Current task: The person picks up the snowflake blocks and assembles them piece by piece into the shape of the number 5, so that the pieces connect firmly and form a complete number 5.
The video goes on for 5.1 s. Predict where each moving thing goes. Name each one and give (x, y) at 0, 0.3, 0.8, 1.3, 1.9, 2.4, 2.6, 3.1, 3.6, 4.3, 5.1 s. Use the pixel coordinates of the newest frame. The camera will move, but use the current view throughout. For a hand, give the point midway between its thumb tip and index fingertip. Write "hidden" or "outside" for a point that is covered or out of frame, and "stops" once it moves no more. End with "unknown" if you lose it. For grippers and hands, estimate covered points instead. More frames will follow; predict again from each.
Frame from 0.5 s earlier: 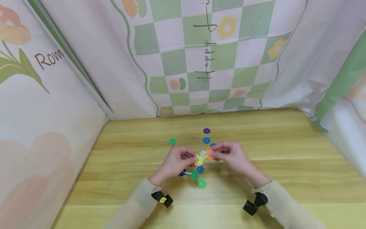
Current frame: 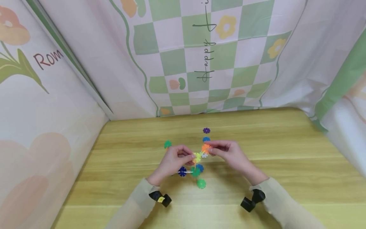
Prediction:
multicolored snowflake block chain: (194, 163) (193, 163) (190, 167) (188, 167) (187, 166) (187, 166) (187, 167) (186, 167) stops
orange snowflake block: (206, 149) (204, 148) (199, 150) (196, 148) (194, 148) (194, 148) (194, 148) (194, 149) (194, 149) (195, 150) (197, 152)
blue snowflake block: (200, 168) (200, 168) (200, 168) (200, 168) (200, 168) (199, 168) (200, 167) (205, 159) (207, 153) (205, 150) (203, 151)
left hand: (202, 156) (201, 154) (204, 151) (201, 149) (199, 149) (198, 149) (198, 149) (199, 149) (199, 150) (200, 151) (203, 152)
right hand: (215, 147) (214, 146) (210, 148) (210, 151) (206, 167) (207, 167) (208, 167) (212, 160) (214, 154) stops

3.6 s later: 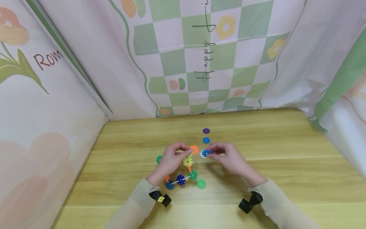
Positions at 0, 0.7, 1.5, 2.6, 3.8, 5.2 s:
blue snowflake block: (206, 153) (205, 150) (203, 151) (200, 148) stops
light green snowflake block: (201, 184) (201, 184) (201, 184) (201, 184) (201, 184) (209, 157)
right hand: (214, 154) (213, 150) (212, 153) (211, 164) (207, 184) (218, 157)

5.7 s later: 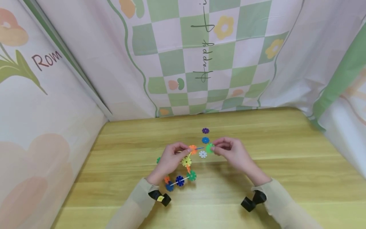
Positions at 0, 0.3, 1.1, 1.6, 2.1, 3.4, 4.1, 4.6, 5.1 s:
multicolored snowflake block chain: (185, 168) (185, 168) (186, 169) (186, 168) (186, 168) (202, 170) (198, 173) stops
orange snowflake block: (193, 150) (193, 150) (193, 151) (193, 150) (193, 150) (198, 152) (192, 158) stops
blue snowflake block: (200, 149) (200, 148) (200, 150) (200, 149) (200, 150) (202, 146) (195, 151) (191, 151) (191, 151)
light green snowflake block: (210, 148) (209, 146) (208, 148) (208, 147) (207, 148) (205, 140) (196, 145) stops
left hand: (199, 150) (199, 150) (200, 151) (200, 150) (200, 150) (205, 155) (203, 145) (199, 145) (198, 146)
right hand: (220, 147) (220, 144) (218, 146) (219, 145) (218, 145) (214, 137) (207, 141) (211, 149) (211, 154)

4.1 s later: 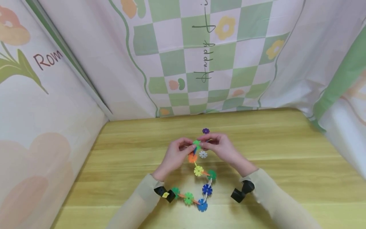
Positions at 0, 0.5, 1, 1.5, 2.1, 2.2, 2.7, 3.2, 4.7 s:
white snowflake block: (203, 155) (203, 155) (202, 154) (206, 146) (205, 144) (204, 144) (202, 145) (202, 145) (198, 140)
right hand: (207, 142) (211, 149) (211, 154) (214, 145) (214, 145) (214, 145) (212, 146) (211, 145) (221, 143)

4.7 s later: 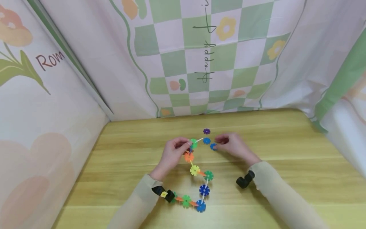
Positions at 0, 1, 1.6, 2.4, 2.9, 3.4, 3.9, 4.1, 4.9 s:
multicolored snowflake block chain: (195, 172) (201, 169) (203, 171) (205, 174) (203, 174) (206, 174) (211, 169) stops
orange snowflake block: (189, 156) (193, 156) (195, 158) (195, 161) (194, 162) (196, 163) (200, 160) (198, 162) (196, 163)
blue snowflake block: (192, 150) (195, 149) (196, 151) (196, 155) (195, 155) (196, 155) (198, 153) (197, 155) (194, 157)
blue snowflake block: (213, 147) (214, 143) (211, 134) (207, 138) (206, 138) (205, 138) (204, 136) (202, 137) (199, 138)
left hand: (199, 143) (201, 143) (203, 145) (209, 147) (207, 147) (208, 147) (208, 142) (206, 138) (204, 139)
right hand: (222, 143) (221, 141) (220, 133) (216, 136) (215, 137) (214, 137) (214, 134) (212, 135) (214, 137)

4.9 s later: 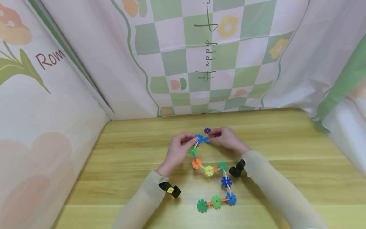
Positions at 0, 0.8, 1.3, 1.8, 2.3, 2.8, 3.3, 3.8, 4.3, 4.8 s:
right hand: (215, 137) (216, 139) (218, 137) (218, 136) (217, 138) (216, 139) (215, 140) (214, 141) (215, 137) (216, 128)

